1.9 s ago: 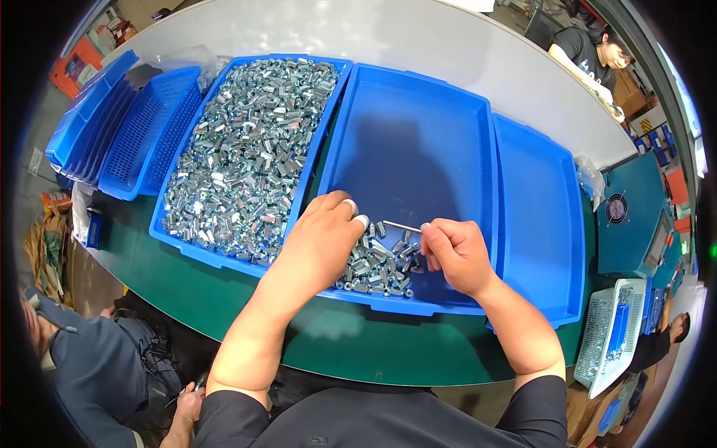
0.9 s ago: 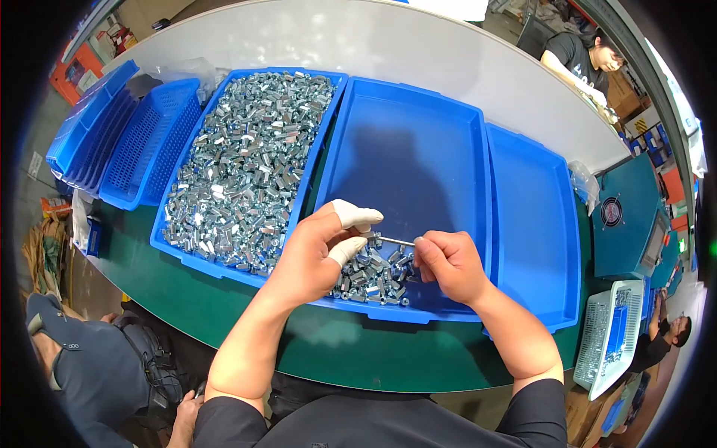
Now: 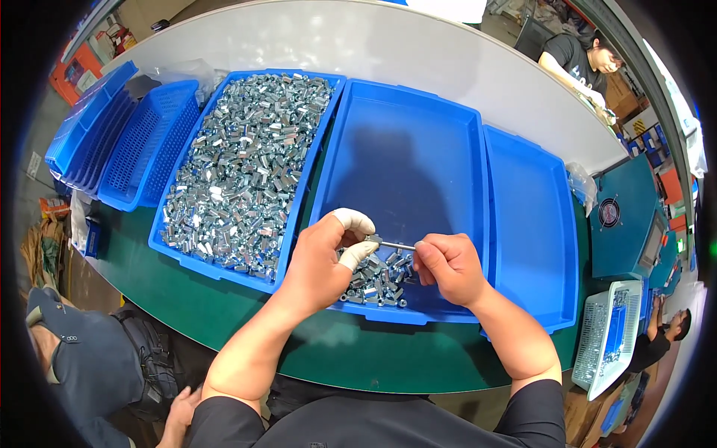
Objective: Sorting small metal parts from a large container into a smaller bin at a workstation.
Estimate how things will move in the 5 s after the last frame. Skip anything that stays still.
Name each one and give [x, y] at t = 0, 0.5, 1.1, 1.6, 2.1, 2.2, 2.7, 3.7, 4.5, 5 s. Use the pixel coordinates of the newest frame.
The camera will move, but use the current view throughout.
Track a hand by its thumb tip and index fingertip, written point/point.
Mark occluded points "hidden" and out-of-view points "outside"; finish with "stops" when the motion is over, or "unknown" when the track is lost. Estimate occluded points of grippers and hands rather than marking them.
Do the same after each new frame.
thin metal gauge rod: [398, 245] [402, 272] [422, 225] [406, 229] [399, 238] [394, 243] [395, 251] [417, 269] [392, 246] [393, 243]
silver hex coupling nut: [374, 240] [394, 271] hidden hidden hidden hidden hidden hidden hidden hidden
silver hex coupling nut: hidden hidden hidden hidden [364, 237] [367, 240] [379, 246] [406, 270] hidden hidden
left hand: [370, 246]/[370, 233] [390, 277]/[386, 271] [313, 202]/[309, 192] [357, 258]/[374, 248] [364, 233]/[368, 230] [364, 231]/[369, 231] [375, 247]/[377, 234] [405, 274]/[408, 259] [326, 217]/[336, 197] [341, 254]/[365, 229]
right hand: [419, 243]/[420, 268] [407, 269]/[415, 285] [439, 221]/[434, 256] [429, 226]/[424, 256] [421, 234]/[421, 263] [418, 238]/[419, 267] [412, 250]/[415, 272] [415, 260]/[423, 287] [417, 248]/[418, 268] [415, 247]/[417, 268]

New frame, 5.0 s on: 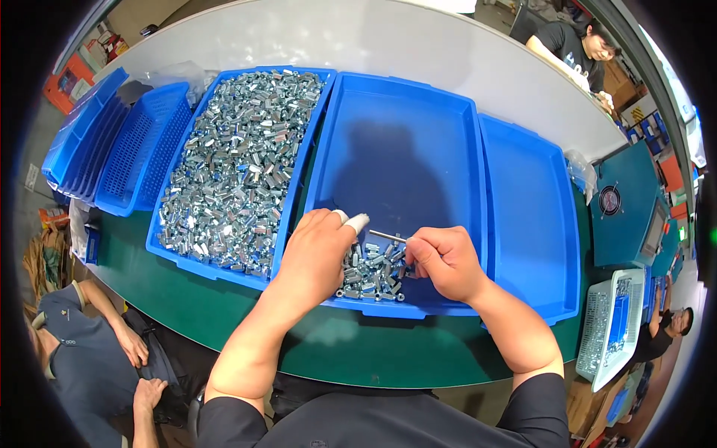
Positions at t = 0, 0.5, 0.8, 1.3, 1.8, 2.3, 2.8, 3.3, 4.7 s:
thin metal gauge rod: [389, 236] [397, 226] [391, 239] [392, 260] [397, 255] [409, 259] [408, 262] [417, 205] [391, 243]
silver hex coupling nut: hidden hidden [367, 235] [384, 258] [391, 254] [402, 258] [401, 261] hidden hidden
left hand: [337, 249]/[361, 223] [356, 238]/[357, 229] [357, 229]/[365, 218] [374, 256]/[377, 251] [383, 262]/[382, 249] [394, 266]/[392, 256] [399, 270]/[395, 261] [314, 204]/[315, 182] [367, 237]/[364, 231]
right hand: [412, 239]/[414, 261] [416, 230]/[416, 255] [413, 238]/[414, 258] [400, 258]/[407, 267] [401, 253]/[407, 278] [412, 250]/[421, 280] [409, 253]/[422, 281] [436, 210]/[431, 239] [412, 242]/[413, 260]

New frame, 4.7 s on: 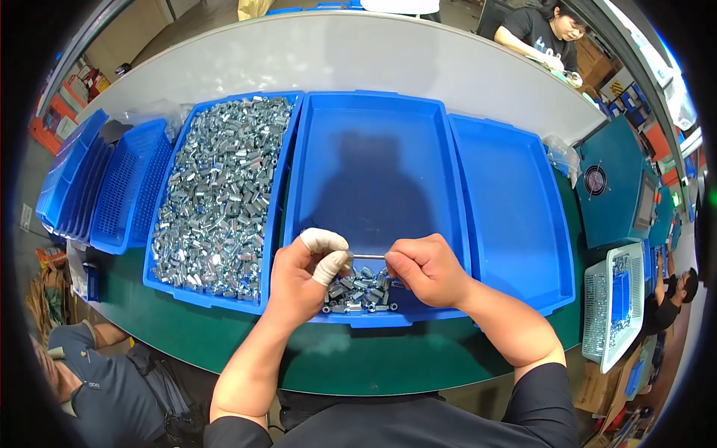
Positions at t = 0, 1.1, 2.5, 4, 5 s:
thin metal gauge rod: [369, 256] [391, 262] [374, 232] [375, 246] [397, 251]
silver hex coupling nut: [347, 256] [379, 265] hidden hidden hidden
silver hex coupling nut: hidden hidden hidden [348, 242] [380, 256]
left hand: [344, 254]/[341, 249] [382, 277]/[377, 266] [324, 256]/[340, 246] [346, 249]/[348, 232] [382, 267]/[384, 253]
right hand: [389, 253]/[394, 271] [391, 255]/[407, 282] [397, 232]/[401, 252] [398, 239]/[404, 258] [399, 247]/[411, 275]

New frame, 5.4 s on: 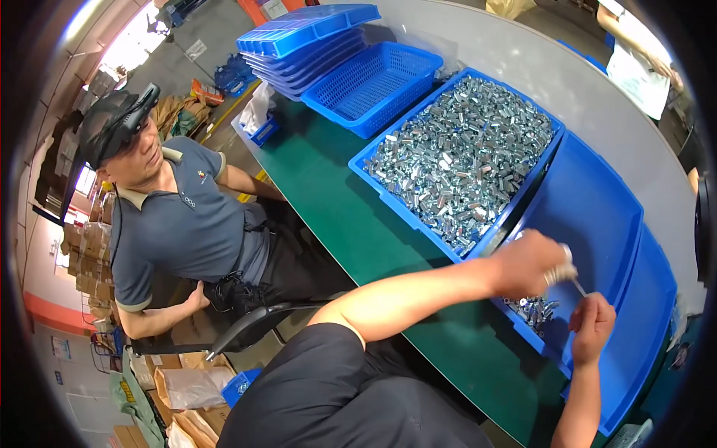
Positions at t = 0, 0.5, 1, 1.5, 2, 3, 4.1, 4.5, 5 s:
thin metal gauge rod: [579, 288] [576, 271] [580, 273] [582, 281] [576, 287] [582, 276] [564, 272] [575, 289] [569, 300]
silver hex coupling nut: hidden hidden hidden [572, 257] [568, 275] hidden hidden hidden hidden
silver hex coupling nut: hidden hidden hidden hidden hidden hidden [555, 255] [566, 279] [568, 296]
left hand: [566, 273]/[559, 266] [537, 265]/[556, 259] [532, 281]/[541, 281] [572, 262]/[573, 252] [567, 278]/[567, 272] [543, 212]/[543, 204] [558, 258]/[561, 250] [567, 280]/[565, 273] [565, 299]/[564, 289]
right hand: [590, 292]/[578, 315] [588, 280]/[574, 301] [594, 282]/[579, 302] [593, 285]/[581, 305] [588, 289]/[576, 311] [592, 282]/[578, 307] [581, 281]/[569, 302] [585, 290]/[573, 310] [577, 292]/[566, 317]

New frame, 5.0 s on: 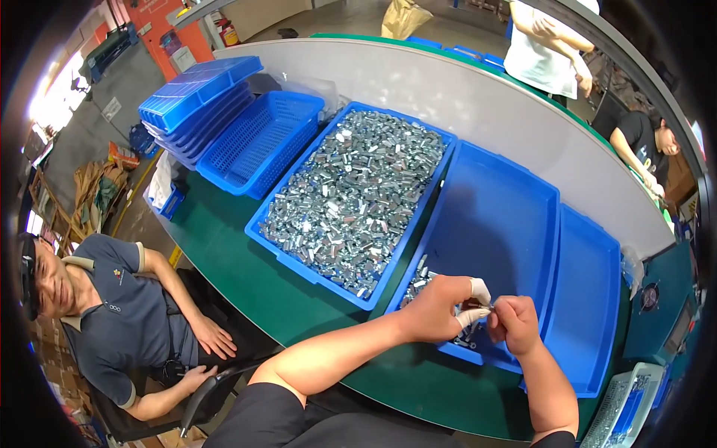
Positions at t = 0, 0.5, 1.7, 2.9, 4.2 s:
thin metal gauge rod: [492, 308] [490, 283] [473, 280] [475, 296] [492, 265]
left hand: [484, 310]/[481, 302] [424, 241]/[425, 230] [420, 267]/[437, 266] [464, 294]/[462, 289] [462, 307]/[468, 298]
right hand: [497, 299]/[493, 324] [506, 285]/[497, 310] [491, 286]/[483, 302] [484, 300]/[481, 312] [509, 270]/[496, 293]

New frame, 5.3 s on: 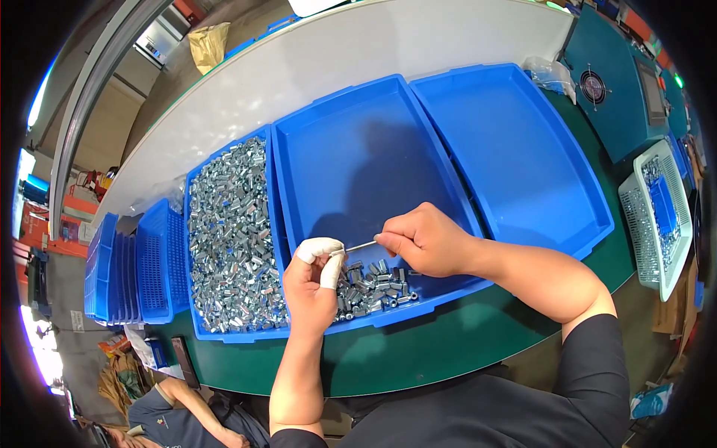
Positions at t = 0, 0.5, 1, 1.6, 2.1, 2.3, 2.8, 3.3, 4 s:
thin metal gauge rod: [360, 246] [358, 259] [366, 267] [360, 261] [351, 250] [351, 250] [357, 245] [373, 269] [376, 259]
silver hex coupling nut: [337, 252] [341, 262] [360, 268] [340, 268] hidden hidden hidden hidden hidden
silver hex coupling nut: hidden hidden hidden hidden hidden hidden [341, 250] [367, 271] [373, 268]
left hand: [340, 256]/[337, 248] [342, 263]/[336, 257] [363, 270]/[354, 266] [328, 260]/[331, 261] [311, 262]/[315, 246] [311, 263]/[316, 250] [328, 247]/[331, 239] [368, 275]/[360, 270] [377, 271]/[367, 263]
right hand: [382, 238]/[396, 251] [374, 254]/[389, 257] [376, 266]/[391, 265] [379, 254]/[394, 265] [376, 245]/[393, 253] [375, 243]/[391, 251] [374, 240]/[393, 252] [380, 265]/[401, 273] [377, 256]/[403, 279]

